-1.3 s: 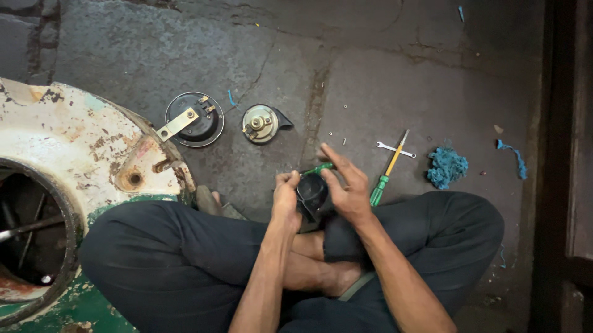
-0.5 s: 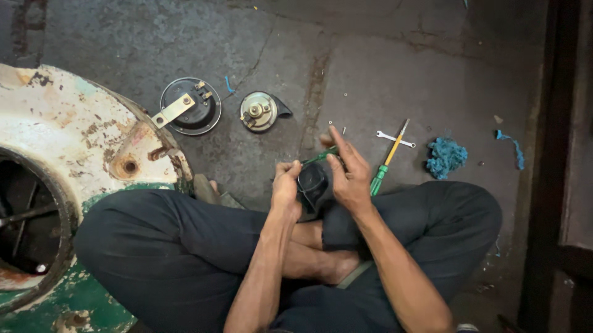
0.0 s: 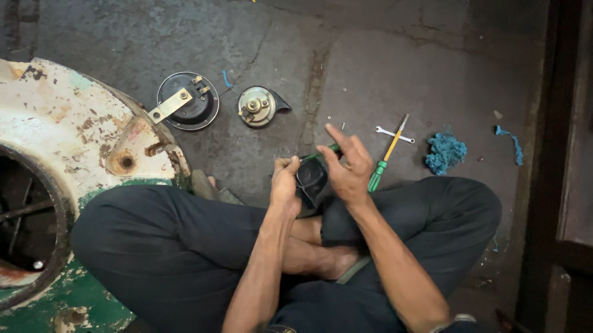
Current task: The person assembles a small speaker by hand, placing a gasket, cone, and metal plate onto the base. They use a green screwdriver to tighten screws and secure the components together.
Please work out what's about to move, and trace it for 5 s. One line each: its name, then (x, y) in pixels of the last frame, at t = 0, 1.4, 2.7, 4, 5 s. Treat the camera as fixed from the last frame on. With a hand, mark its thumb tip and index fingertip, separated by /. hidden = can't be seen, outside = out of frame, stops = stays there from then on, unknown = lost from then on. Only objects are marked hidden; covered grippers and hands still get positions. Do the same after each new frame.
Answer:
black snail horn (speaker): (311, 180) (311, 179) (310, 176) (311, 158) (320, 169)
small green screwdriver: (324, 152) (323, 150) (322, 148) (342, 151) hidden
left hand: (294, 157)/(296, 161) (296, 157)/(296, 159) (294, 155)/(295, 156) (295, 147)/(290, 144) (319, 153)/(310, 148)
right hand: (322, 150)/(331, 123) (322, 150)/(328, 122) (321, 145)/(327, 118) (322, 152)/(326, 141) (345, 146)/(353, 139)

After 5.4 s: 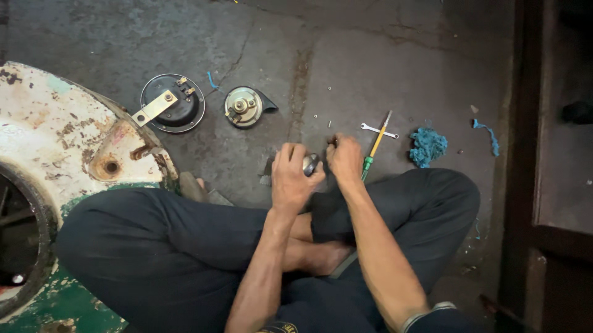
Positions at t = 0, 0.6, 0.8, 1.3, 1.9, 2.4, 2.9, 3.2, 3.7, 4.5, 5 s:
black snail horn (speaker): (304, 165) (308, 166) (309, 166) (310, 168) (308, 167) (305, 166) (288, 159) (282, 159) stops
small green screwdriver: hidden (336, 148) (335, 149) (334, 153) hidden hidden (335, 145) (327, 135) (309, 147) stops
left hand: (320, 165)/(307, 152) (323, 169)/(312, 154) (323, 170)/(311, 155) (323, 172)/(314, 158) (321, 170)/(310, 155) (317, 166)/(311, 152) (287, 142)/(278, 142) (283, 144)/(269, 145) (288, 151)/(273, 145) stops
right hand: (331, 145)/(333, 139) (325, 155)/(324, 153) (322, 157)/(320, 154) (323, 163)/(320, 160) (325, 164)/(319, 159) (323, 167)/(316, 155) (335, 141)/(335, 125) (345, 134)/(347, 127) (322, 143)/(323, 136) (328, 142)/(330, 135) (329, 143)/(335, 123)

